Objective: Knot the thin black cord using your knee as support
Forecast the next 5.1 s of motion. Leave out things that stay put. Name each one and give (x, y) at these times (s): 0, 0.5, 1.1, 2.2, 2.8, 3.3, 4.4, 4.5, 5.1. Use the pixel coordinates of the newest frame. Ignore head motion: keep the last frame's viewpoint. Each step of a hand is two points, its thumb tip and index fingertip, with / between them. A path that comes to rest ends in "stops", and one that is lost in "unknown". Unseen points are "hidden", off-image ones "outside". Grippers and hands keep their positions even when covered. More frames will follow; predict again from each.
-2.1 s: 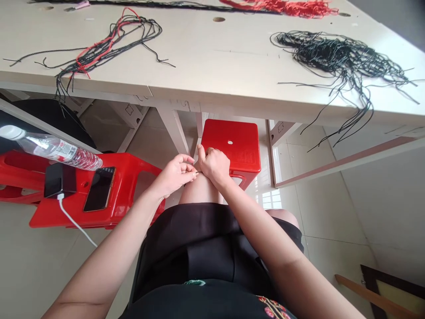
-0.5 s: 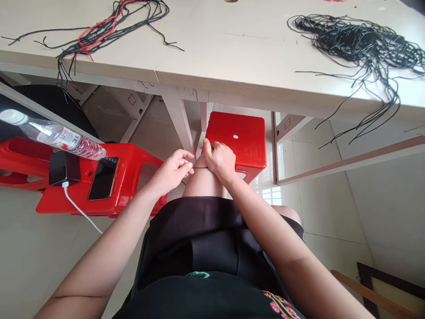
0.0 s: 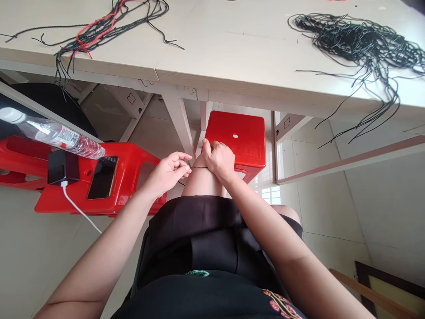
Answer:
thin black cord: (199, 167) (195, 170) (195, 170) (188, 173) stops
left hand: (191, 167)/(192, 160) (186, 174)/(187, 167) (185, 173)/(188, 170) (257, 187)/(266, 173) (213, 206)/(220, 202) (187, 195)/(189, 192) (180, 176)/(182, 173) (179, 176)/(180, 172) (175, 168)/(179, 165)
right hand: (205, 140)/(209, 153) (205, 141)/(209, 155) (204, 142)/(207, 152) (199, 147)/(201, 156) (198, 146)/(202, 154) (201, 146)/(204, 154) stops

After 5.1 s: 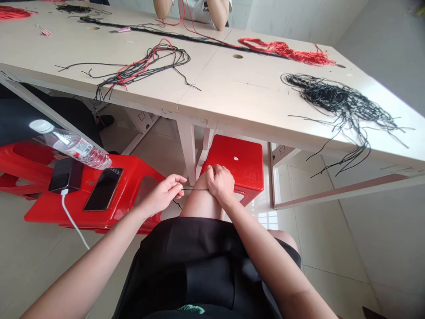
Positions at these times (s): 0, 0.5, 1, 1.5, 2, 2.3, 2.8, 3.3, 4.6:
thin black cord: (195, 190) (200, 188) (206, 187) (210, 186) (218, 188) (221, 198) (215, 206) (214, 206) (213, 201)
left hand: (183, 184)/(185, 181) (193, 190)/(194, 184) (209, 190)/(208, 184) (211, 189)/(210, 183) (211, 189)/(201, 181) (214, 199)/(202, 191) (215, 210)/(207, 204) (213, 211)/(207, 200) (206, 206)/(200, 198)
right hand: (210, 166)/(211, 173) (210, 165)/(212, 173) (210, 163)/(211, 173) (212, 161)/(210, 172) (225, 213)/(220, 217) (229, 213)/(228, 205) (218, 206)/(215, 207) (220, 204)/(217, 209) (208, 224)/(208, 220)

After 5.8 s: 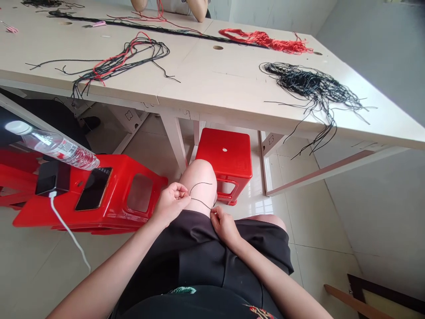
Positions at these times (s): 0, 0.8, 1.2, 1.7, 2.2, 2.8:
thin black cord: (199, 200) (197, 198) (196, 199) (195, 193) (197, 198) (195, 196)
right hand: (212, 214)/(209, 214) (214, 219)/(211, 222) (209, 222)/(204, 221) (202, 203)/(198, 186) (205, 215)/(199, 208) (206, 209)/(202, 192)

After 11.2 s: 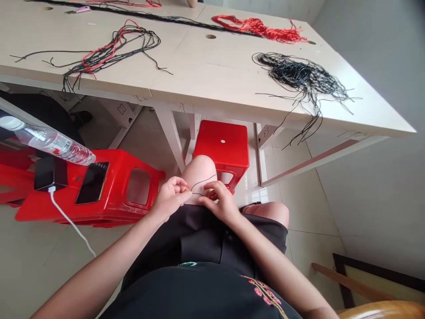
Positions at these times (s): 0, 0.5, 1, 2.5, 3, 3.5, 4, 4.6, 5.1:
thin black cord: (197, 188) (199, 188) (200, 189) (194, 177) (194, 175) (192, 180) stops
left hand: (192, 192)/(185, 186) (192, 191)/(184, 186) (192, 192)/(185, 186) (191, 180)/(184, 171) (191, 177)/(186, 169) (189, 178)/(183, 172) stops
right hand: (205, 200)/(205, 193) (226, 184)/(222, 183) (216, 184)/(212, 182) (199, 158)/(203, 145) (198, 154)/(196, 159) (197, 158)/(195, 153) stops

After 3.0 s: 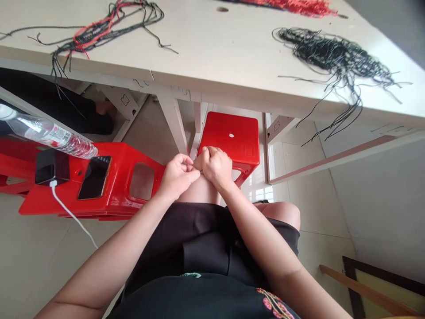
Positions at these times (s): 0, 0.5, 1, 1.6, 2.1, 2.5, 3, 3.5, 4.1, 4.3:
thin black cord: (201, 172) (199, 178) (197, 177) (196, 176) (197, 176) (199, 177) (200, 176) (200, 179) (200, 189) (199, 188)
left hand: (198, 174)/(192, 166) (196, 175)/(189, 169) (192, 176)/(186, 169) (192, 176)/(186, 168) (195, 175)/(187, 168) (196, 177)/(189, 169) (197, 178)/(190, 169) (197, 182)/(191, 174) (199, 192)/(193, 188) (197, 195)/(192, 190)
right hand: (205, 149)/(203, 154) (204, 153)/(203, 148) (203, 153)/(201, 147) (202, 154)/(201, 147) (202, 154)/(202, 146) (203, 155)/(204, 148) (203, 155)/(204, 148) (203, 157)/(205, 149) (204, 164)/(211, 151) (207, 166)/(212, 154)

